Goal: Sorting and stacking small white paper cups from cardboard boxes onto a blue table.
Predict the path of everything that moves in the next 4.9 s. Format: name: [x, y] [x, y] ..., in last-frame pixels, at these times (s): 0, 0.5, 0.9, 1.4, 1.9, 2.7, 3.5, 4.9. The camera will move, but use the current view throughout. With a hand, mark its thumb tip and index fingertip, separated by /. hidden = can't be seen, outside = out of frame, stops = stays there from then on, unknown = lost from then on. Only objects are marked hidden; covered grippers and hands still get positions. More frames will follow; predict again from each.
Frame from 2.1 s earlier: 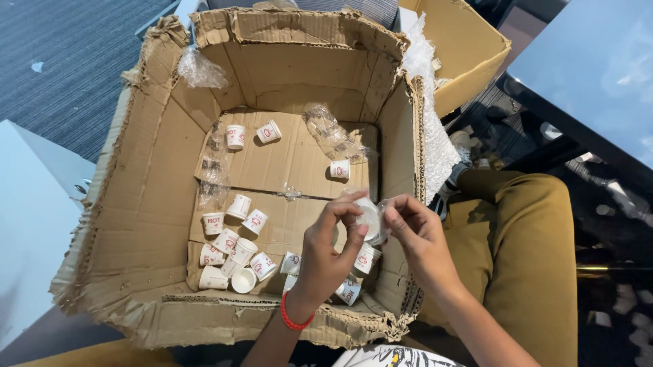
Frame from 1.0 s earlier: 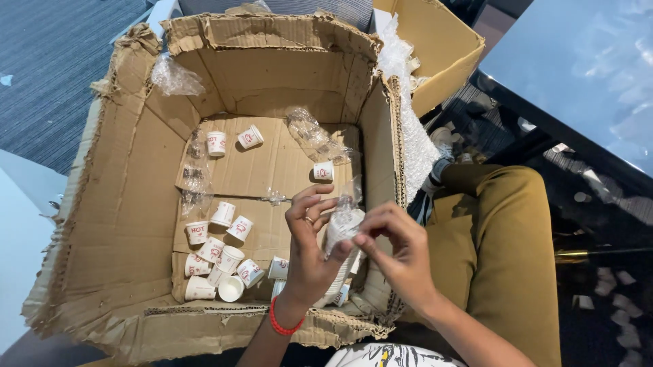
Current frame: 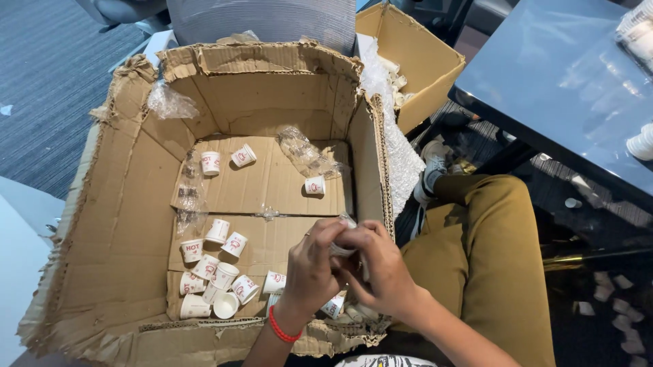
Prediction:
plastic-wrapped sleeve of cups: [345, 240] [350, 235] [335, 241] [323, 245] [312, 238] [304, 299] [265, 154] [265, 154]
white paper cup with red print: [314, 186] [314, 186] [314, 186] [314, 186] [314, 186] [314, 186] hidden [280, 178]
left hand: [354, 255]/[340, 225] [362, 248]/[348, 210] [352, 254]/[327, 227] [326, 231]/[302, 227] [303, 216]/[282, 202] [196, 138]/[203, 132] [257, 194]/[246, 182] [275, 175]/[289, 175]
right hand: [342, 267]/[343, 237] [346, 263]/[345, 244] [336, 265]/[335, 249] [336, 257]/[348, 222] [318, 276]/[325, 220] [316, 319]/[279, 276] [326, 216]/[311, 198] [279, 182]/[276, 162]

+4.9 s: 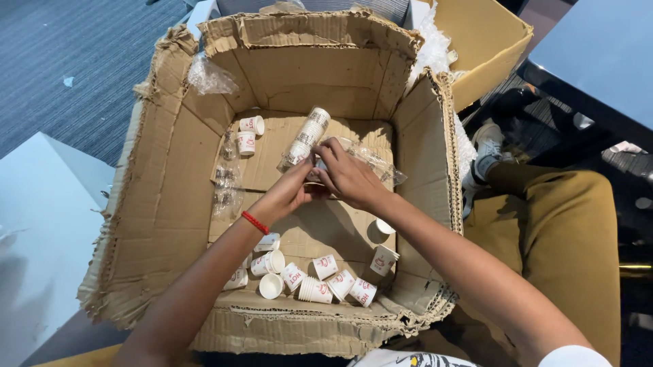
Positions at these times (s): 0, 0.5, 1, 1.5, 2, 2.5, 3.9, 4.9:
white paper cup with red print: [318, 166] [343, 159] [343, 161] [334, 164] hidden hidden hidden hidden
white paper cup with red print: [325, 266] [325, 266] [321, 181] [327, 170] [334, 202] [333, 198] [337, 212] [332, 203]
white paper cup with red print: [384, 226] [384, 226] [384, 226] [384, 226] [384, 226] [348, 193] hidden hidden
white paper cup with red print: [342, 284] [342, 284] [342, 284] [342, 284] [342, 284] [342, 284] [342, 284] [356, 171]
white paper cup with red print: [363, 292] [363, 292] [363, 292] [363, 292] [363, 292] [363, 292] [363, 292] [371, 217]
left hand: [311, 161]/[325, 163] [342, 239]/[324, 218] [329, 198]/[317, 178] [319, 168]/[327, 170] [333, 219]/[328, 190] [335, 218]/[333, 188] [341, 229]/[337, 203] [337, 212]/[327, 186]
right hand: [317, 170]/[316, 149] [334, 158]/[342, 153] [329, 167]/[342, 164] [326, 159]/[329, 155] [345, 196]/[354, 182] [344, 178]/[351, 169] [358, 284]/[326, 282] [358, 183]/[358, 183]

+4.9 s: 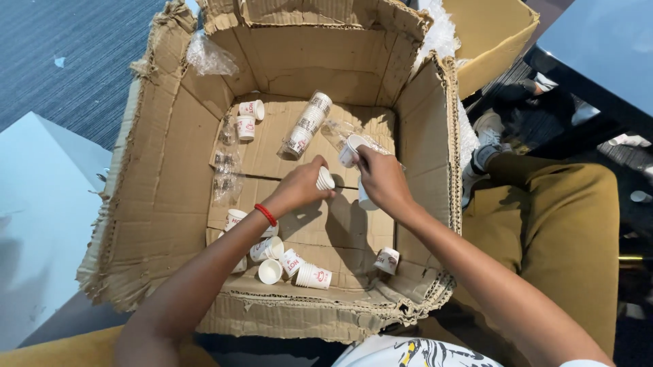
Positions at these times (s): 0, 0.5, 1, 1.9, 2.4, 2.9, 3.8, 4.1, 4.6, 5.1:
white paper cup with red print: [324, 179] [331, 189] [336, 187] hidden hidden hidden hidden hidden hidden hidden
white paper cup with red print: [353, 150] [340, 190] hidden hidden hidden hidden hidden hidden hidden hidden
white paper cup with red print: [367, 197] [363, 219] hidden hidden hidden hidden hidden hidden hidden hidden
short stack of nested paper cups: [313, 277] [313, 277] [313, 277] [313, 277] [308, 269] [297, 266] [323, 164] [324, 162] [349, 177] [349, 176]
left hand: [333, 193]/[323, 165] [341, 202]/[343, 174] [344, 209]/[338, 180] [307, 285]/[321, 259] [312, 288]/[310, 264] [305, 280]/[299, 276] [314, 147]/[321, 149] [312, 151]/[315, 146] [333, 167]/[336, 162] [335, 168]/[337, 160]
right hand: [355, 163]/[354, 163] [331, 188]/[333, 188] [342, 177]/[334, 153] [359, 202]/[343, 196] [366, 208]/[348, 203] [368, 206]/[349, 199] [362, 169]/[359, 157] [347, 177]/[344, 169] [357, 151]/[357, 142] [345, 181]/[342, 157]

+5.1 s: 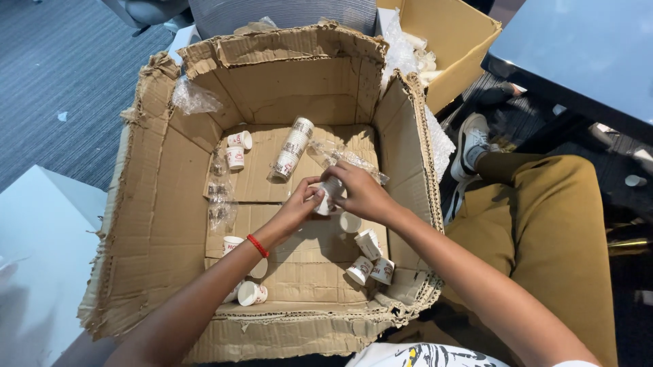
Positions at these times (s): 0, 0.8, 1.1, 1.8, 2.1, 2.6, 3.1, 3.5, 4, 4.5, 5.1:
large torn cardboard box: [278, 194] [278, 194] [278, 194] [290, 189] [259, 197] [284, 188] [276, 193] stops
short stack of nested paper cups: [326, 196] hidden hidden [376, 208] stops
white paper cup marked HOT: [350, 221] [350, 221] [350, 221] [350, 221] [350, 221] [350, 221] [350, 221] [355, 209] [290, 207] [218, 168] [284, 150]
pair of white paper cups: [375, 257] [375, 257] [375, 257] [375, 257] [375, 257] [375, 257] [375, 257] [386, 214] [369, 252] hidden hidden
left hand: [322, 190]/[324, 182] [324, 275]/[334, 245] [322, 268]/[328, 247] unknown
right hand: [331, 201]/[325, 179] [354, 214]/[340, 200] [345, 213]/[341, 198] [415, 222]/[410, 196] [409, 204]/[396, 189] [434, 182]/[420, 156] [397, 246]/[392, 221] [378, 262]/[373, 207] [381, 295]/[362, 259] [378, 260]/[357, 237] [362, 272]/[345, 258]

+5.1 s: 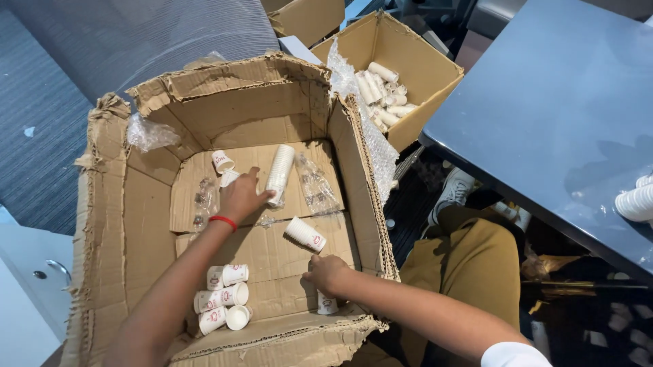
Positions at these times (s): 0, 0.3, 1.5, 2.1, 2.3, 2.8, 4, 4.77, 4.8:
plastic-wrapped sleeve of cups: [280, 174] [286, 168] outside outside outside outside outside stops
white paper cup marked HOT: [231, 178] [296, 187] outside hidden hidden hidden outside outside outside
left hand: [273, 193]/[257, 173] [289, 189]/[273, 185] outside outside/[651, 153] outside outside outside/[634, 176] outside outside
right hand: [326, 290]/[309, 277] [327, 288]/[308, 271] outside outside outside outside outside outside outside

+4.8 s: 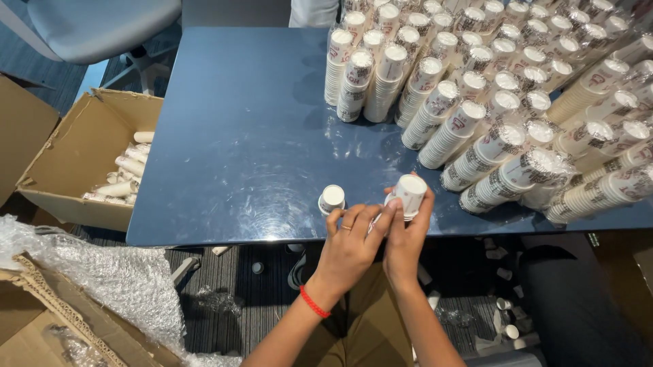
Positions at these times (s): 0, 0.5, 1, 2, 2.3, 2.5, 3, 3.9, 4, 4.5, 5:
white paper cup marked HOT: [332, 199] [345, 199] [348, 201] [338, 200] stops
pair of white paper cups: [406, 198] [386, 185] [348, 196] [340, 195] stops
large bunch of wrapped cup sleeves: [486, 137] [486, 137] [486, 137] [486, 137] [478, 137] [462, 114] [395, 82] [359, 74] [361, 75] [369, 73] [369, 73]
plastic-wrapped sleeve of cups: hidden hidden hidden hidden hidden hidden [495, 103] [449, 95] [449, 96] [459, 103] [479, 79]
left hand: [377, 232]/[385, 201] [360, 204]/[337, 173] [356, 218]/[335, 172] [471, 256]/[466, 203] [498, 209]/[452, 141] [478, 182]/[425, 117] [410, 137]/[357, 90] [385, 120]/[320, 80] [385, 117]/[319, 81] [418, 144]/[380, 90] [431, 221]/[438, 183]
right hand: [396, 199]/[410, 177] [375, 198]/[401, 173] [343, 216]/[348, 190] [519, 212]/[616, 203] [504, 189]/[589, 170] [483, 166]/[564, 138] [414, 128]/[483, 84] [444, 100]/[465, 77] [453, 107]/[463, 80] [464, 119]/[478, 96] [460, 97]/[494, 80]

